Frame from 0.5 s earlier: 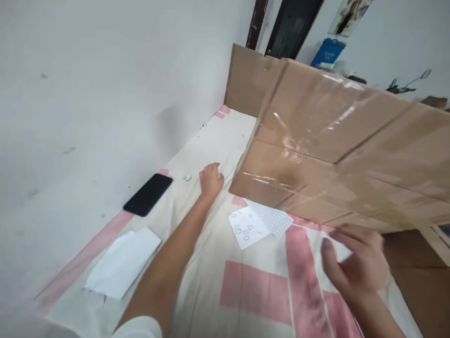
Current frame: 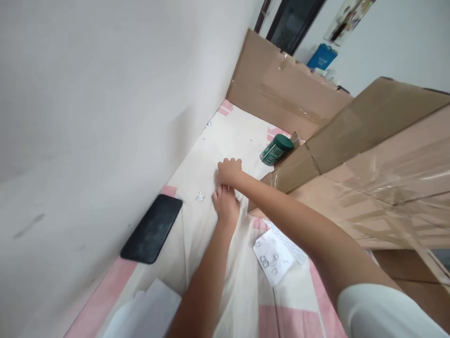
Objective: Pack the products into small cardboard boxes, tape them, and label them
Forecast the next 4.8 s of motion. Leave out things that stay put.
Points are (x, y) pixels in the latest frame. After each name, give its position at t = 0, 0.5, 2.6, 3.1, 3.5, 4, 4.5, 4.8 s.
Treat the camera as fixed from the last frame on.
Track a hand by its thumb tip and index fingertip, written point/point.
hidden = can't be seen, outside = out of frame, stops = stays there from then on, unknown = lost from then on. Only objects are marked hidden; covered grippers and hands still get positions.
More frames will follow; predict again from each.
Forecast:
green canister: (276, 150) (276, 150) hidden hidden hidden outside outside outside
small cardboard box with flaps: (294, 146) (294, 146) hidden outside outside outside outside outside
left hand: (234, 195)/(237, 185) (222, 195)/(228, 181) unknown
right hand: (217, 175)/(221, 169) (234, 153)/(239, 148) unknown

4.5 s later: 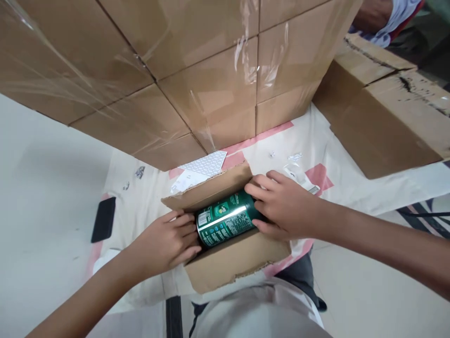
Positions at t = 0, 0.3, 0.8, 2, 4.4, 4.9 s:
green canister: (226, 220) (225, 221) (226, 232) (227, 236) (250, 188) (259, 187)
small cardboard box with flaps: (226, 230) (225, 235) (232, 251) (231, 258) (256, 197) (264, 193)
left hand: (200, 244)/(193, 243) (198, 260)/(190, 246) (197, 281)/(191, 262) (188, 275)/(203, 259) (235, 204)/(233, 211) (241, 207)/(239, 212)
right hand: (252, 221)/(268, 212) (258, 221)/(269, 217) (275, 232)/(280, 235) (260, 239)/(266, 226) unknown

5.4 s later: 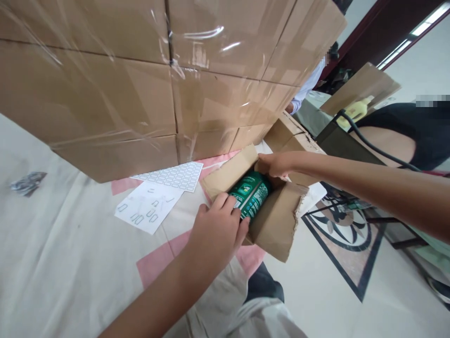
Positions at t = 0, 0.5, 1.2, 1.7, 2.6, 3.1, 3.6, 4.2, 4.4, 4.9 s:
green canister: (250, 194) (248, 197) (246, 200) (241, 209) (242, 204) (234, 199) (226, 195) stops
small cardboard box with flaps: (255, 202) (253, 202) (252, 209) (248, 218) (256, 213) (231, 197) (229, 204) stops
left hand: (244, 217)/(235, 224) (252, 225)/(240, 229) (246, 233)/(234, 236) (225, 225)/(221, 227) (202, 200)/(219, 184) (237, 229)/(243, 202) (282, 219)/(284, 196) (274, 202)/(268, 180) stops
right hand: (272, 176)/(259, 164) (264, 170)/(258, 153) (264, 169)/(259, 165) (272, 192)/(262, 174) (285, 208)/(278, 191) (269, 192)/(268, 186) (289, 182)/(277, 192) (282, 187)/(290, 199) (283, 195)/(295, 209) (280, 199)/(290, 212)

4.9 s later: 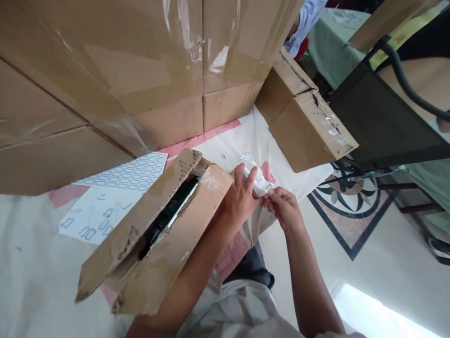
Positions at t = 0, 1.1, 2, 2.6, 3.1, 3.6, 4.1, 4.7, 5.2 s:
small cardboard box with flaps: (158, 235) (158, 235) (164, 227) (168, 220) (168, 218) (174, 227) (178, 234) (181, 235) (158, 260)
sheet of blue-bordered labels: (130, 174) (130, 174) (130, 174) (130, 174) (130, 174) (130, 174) (128, 169) (137, 170) (142, 172)
strip of clear tape: (269, 193) (227, 268) (171, 218) (169, 202) (177, 213) (176, 223) (175, 229) (178, 229) (155, 252)
left hand: (264, 192)/(254, 168) (221, 286)/(225, 279) (167, 225)/(139, 239) (175, 204)/(146, 193) (72, 195)/(62, 197) (142, 196)/(125, 169) (134, 179)/(141, 181) (140, 186)/(147, 177) (99, 187)/(127, 187)
right hand: (267, 190)/(279, 203) (233, 271)/(245, 297) (194, 200)/(182, 199) (201, 197)/(181, 196) (214, 197)/(208, 178) unknown

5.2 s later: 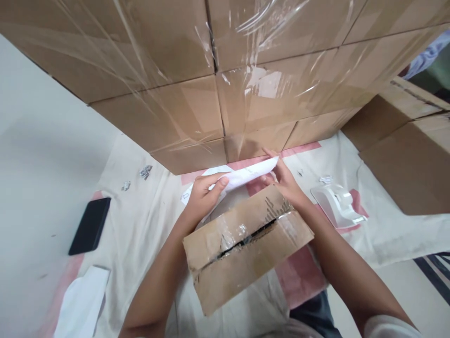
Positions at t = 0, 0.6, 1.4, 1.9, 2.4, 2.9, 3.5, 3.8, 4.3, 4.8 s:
small cardboard box with flaps: (246, 246) (244, 247) (242, 249) (238, 250) (237, 242) (245, 246) (255, 248) (254, 255) (255, 260) (256, 259)
sheet of blue-bordered labels: (247, 173) (268, 153) (258, 167) (258, 177) (275, 172) (268, 168) (269, 166) (268, 163) (258, 165) (258, 167)
left hand: (228, 176)/(233, 181) (236, 173)/(244, 176) (246, 180)/(244, 187) (246, 179)/(244, 187) (253, 187)/(245, 194) (248, 185)/(245, 192) (251, 186)/(249, 192) (249, 188)/(248, 191) (249, 185)/(242, 185) (247, 186)/(242, 184)
right hand: (259, 177)/(257, 164) (269, 177)/(255, 170) (265, 184)/(251, 181) (258, 187)/(251, 178) (246, 191)/(243, 182) (247, 188)/(247, 188) (251, 188)/(249, 190) (252, 186)/(248, 187) stops

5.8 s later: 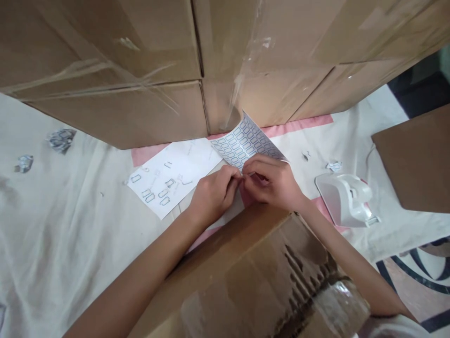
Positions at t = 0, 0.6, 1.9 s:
small cardboard box with flaps: (260, 286) (242, 290) (239, 277)
sheet of blue-bordered labels: (246, 146) (251, 143) (304, 186)
small label sticker: hidden (262, 156) (309, 227)
left hand: (236, 179)/(236, 179) (224, 172)/(220, 167) outside/(266, 299)
right hand: (249, 176)/(246, 181) (261, 157)/(263, 160) (307, 236)/(316, 232)

